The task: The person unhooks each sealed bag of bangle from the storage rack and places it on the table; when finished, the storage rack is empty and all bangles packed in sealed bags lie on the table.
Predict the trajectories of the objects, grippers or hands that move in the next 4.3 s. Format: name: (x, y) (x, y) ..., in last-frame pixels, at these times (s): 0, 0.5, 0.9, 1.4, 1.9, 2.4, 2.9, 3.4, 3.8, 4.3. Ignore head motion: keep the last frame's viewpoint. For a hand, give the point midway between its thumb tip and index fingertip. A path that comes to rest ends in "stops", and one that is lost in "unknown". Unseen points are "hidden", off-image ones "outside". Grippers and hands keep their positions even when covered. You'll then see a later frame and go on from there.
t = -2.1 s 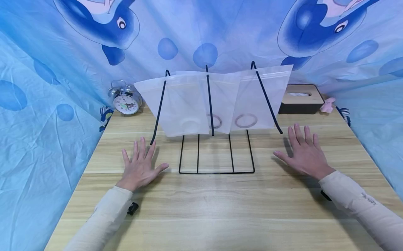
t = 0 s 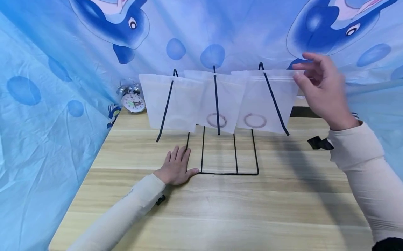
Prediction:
sealed bag with pinkish bangle: (266, 102) (261, 99) (267, 103) (273, 112) (272, 119) (273, 129) (278, 143) (291, 154) (304, 162) (292, 166)
right hand: (295, 65) (288, 81) (291, 77) (298, 79) (304, 90) (309, 104) (318, 118) (331, 124) (348, 134) (320, 131)

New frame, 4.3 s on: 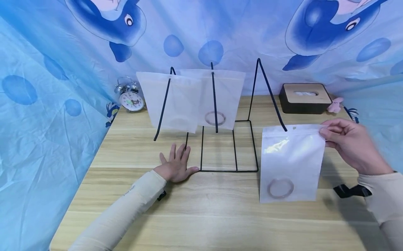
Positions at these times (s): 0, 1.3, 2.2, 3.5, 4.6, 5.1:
sealed bag with pinkish bangle: (291, 164) (287, 146) (281, 154) stops
sealed bag with dark purple bangle: (217, 99) (217, 99) (217, 99) (216, 100) (218, 108) (216, 111)
right hand: (319, 128) (294, 119) (297, 114) (230, 81) (234, 86) (236, 88)

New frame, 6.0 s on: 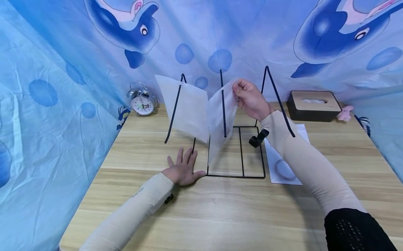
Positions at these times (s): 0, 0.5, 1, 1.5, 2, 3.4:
sealed bag with dark purple bangle: (222, 119) (224, 127) (226, 135) (229, 146) (229, 156) (253, 183)
right hand: (230, 85) (227, 92) (224, 99) (225, 112) (226, 121) (273, 145)

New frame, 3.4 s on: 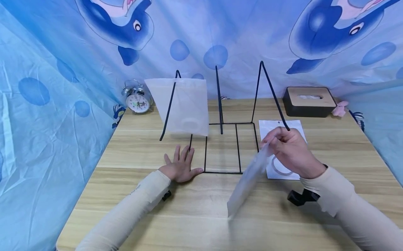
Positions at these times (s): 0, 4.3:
sealed bag with dark purple bangle: (249, 180) (343, 153)
right hand: (268, 141) (312, 124)

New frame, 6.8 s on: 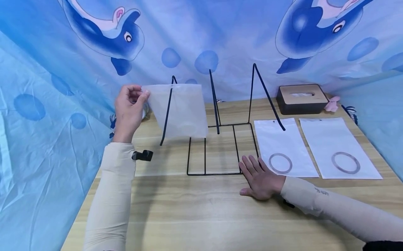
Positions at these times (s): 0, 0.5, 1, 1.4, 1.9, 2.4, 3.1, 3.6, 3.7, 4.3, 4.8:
sealed bag with white bangle: (178, 112) (175, 114) (175, 125) (174, 148) (173, 156) (172, 164) (168, 178) (166, 180) (164, 181) (156, 171) (163, 158)
left hand: (139, 89) (141, 97) (140, 106) (148, 112) (149, 118) (144, 126) (142, 143) (143, 143) (142, 145) (136, 140) (145, 132)

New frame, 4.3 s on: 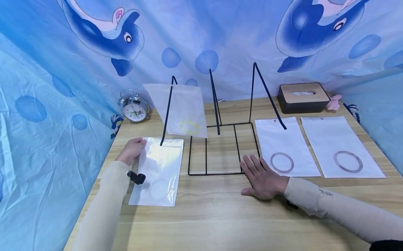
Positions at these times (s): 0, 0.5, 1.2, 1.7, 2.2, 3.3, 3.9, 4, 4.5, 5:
sealed bag with white bangle: (157, 172) (163, 158) stops
sealed bag with yellow bangle: (179, 110) (179, 110) (179, 110) (179, 110) (179, 110) (178, 113) (175, 129) (175, 130) (172, 140) (173, 150)
left hand: (137, 140) (146, 133) (147, 130) (146, 123) (147, 103) (144, 93) (144, 101) (144, 103) (144, 110) (144, 118)

